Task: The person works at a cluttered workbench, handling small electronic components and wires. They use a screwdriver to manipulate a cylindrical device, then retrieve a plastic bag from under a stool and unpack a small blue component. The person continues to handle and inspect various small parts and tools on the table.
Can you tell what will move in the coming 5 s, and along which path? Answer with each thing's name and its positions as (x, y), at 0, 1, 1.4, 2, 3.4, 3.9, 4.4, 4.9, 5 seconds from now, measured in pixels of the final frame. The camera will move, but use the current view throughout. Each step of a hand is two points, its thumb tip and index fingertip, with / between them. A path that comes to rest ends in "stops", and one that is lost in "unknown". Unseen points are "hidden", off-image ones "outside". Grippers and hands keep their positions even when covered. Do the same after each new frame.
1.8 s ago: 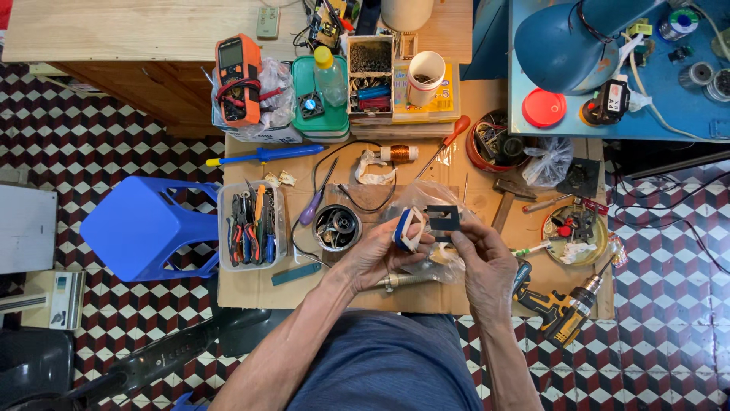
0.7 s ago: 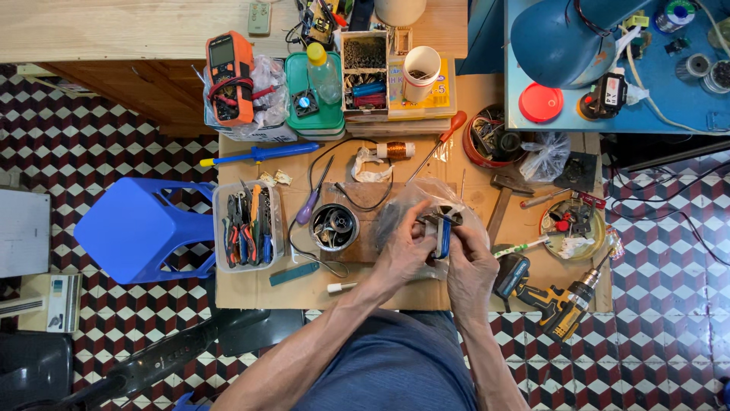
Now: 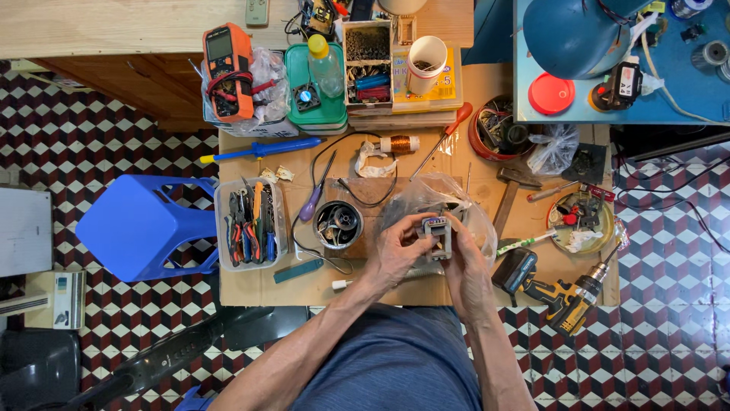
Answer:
small bobbin with blue tape: (436, 235) (447, 248) (435, 246) (424, 213) (559, 233) (649, 269) (611, 286) (572, 269) (566, 264)
gray E-shaped metal core plate: (437, 241) (447, 251) (436, 249) (426, 211) (570, 238) (669, 277) (628, 296) (582, 275) (576, 270)
left hand: (434, 237)/(434, 212) (431, 244)/(436, 240) (432, 242)/(430, 238) (419, 218)/(412, 206) (551, 247)/(544, 241) (656, 284)/(649, 274) (638, 318)/(630, 305) (590, 296)/(587, 286) (584, 293)/(580, 284)
right hand: (466, 233)/(446, 215) (446, 252)/(438, 241) (441, 247)/(434, 237) (463, 230)/(457, 217) (593, 258)/(584, 255) (699, 290)/(682, 284) (640, 298)/(627, 292) (594, 274)/(587, 271) (585, 269)/(578, 266)

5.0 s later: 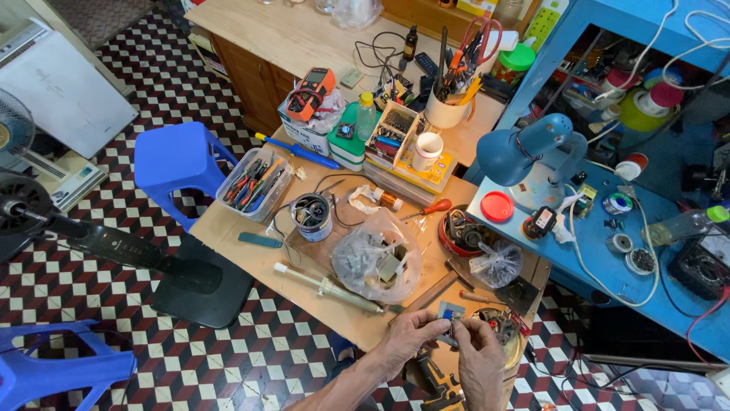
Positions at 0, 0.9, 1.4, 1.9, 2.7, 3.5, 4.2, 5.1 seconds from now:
small bobbin with blue tape: (448, 316) (312, 169) (306, 160) (341, 167) (372, 199) (379, 192) stops
gray E-shaped metal core plate: (451, 316) (313, 166) (306, 160) hidden hidden hidden hidden hidden
spool of copper wire: (388, 200) (388, 200) (375, 192) (388, 190) (410, 217) (351, 168) (357, 193) (400, 205)
cream rectangular bobbin frame: (421, 131) (421, 131) (421, 131) (421, 131) (421, 131) (421, 131) (423, 156) (439, 207)
left hand: (445, 323)/(448, 327) (311, 172)/(315, 179) (306, 161)/(308, 171) (338, 168)/(337, 175) (373, 209)/(374, 206) (352, 181)/(357, 168) (353, 205)/(360, 193) (401, 215)/(406, 207)
right hand: (458, 324)/(457, 326) (396, 209)/(396, 213) (386, 204)/(385, 210) (398, 199)/(395, 206) (415, 230)/(418, 233) (435, 122)/(438, 133) (414, 155)/(428, 163) (442, 208)/(448, 214)

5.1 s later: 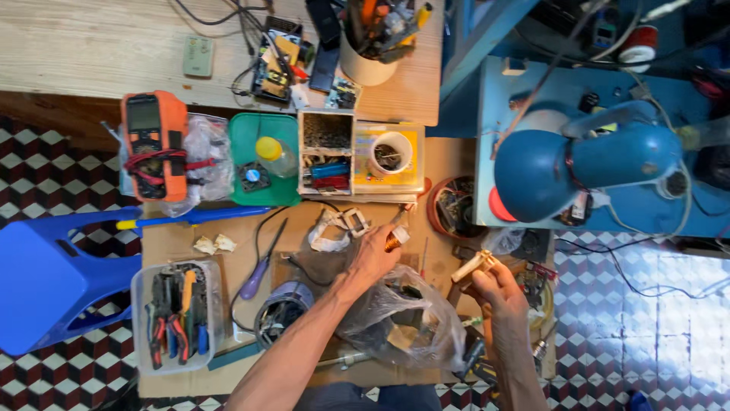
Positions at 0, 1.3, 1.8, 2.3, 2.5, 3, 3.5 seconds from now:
cream rectangular bobbin frame: (471, 267) (458, 224) (456, 214) (441, 224) stops
left hand: (400, 246)/(397, 225) (438, 215)/(442, 203) (433, 202)/(444, 193) (422, 215)/(436, 202) (414, 213)/(433, 204) (420, 221)/(434, 210) (417, 222)/(428, 208)
right hand: (480, 275)/(479, 254) (500, 233)/(475, 215) (494, 230)/(477, 215) (466, 248)/(460, 220) (461, 249)/(455, 222) (452, 257)/(458, 232) (458, 254)/(459, 246)

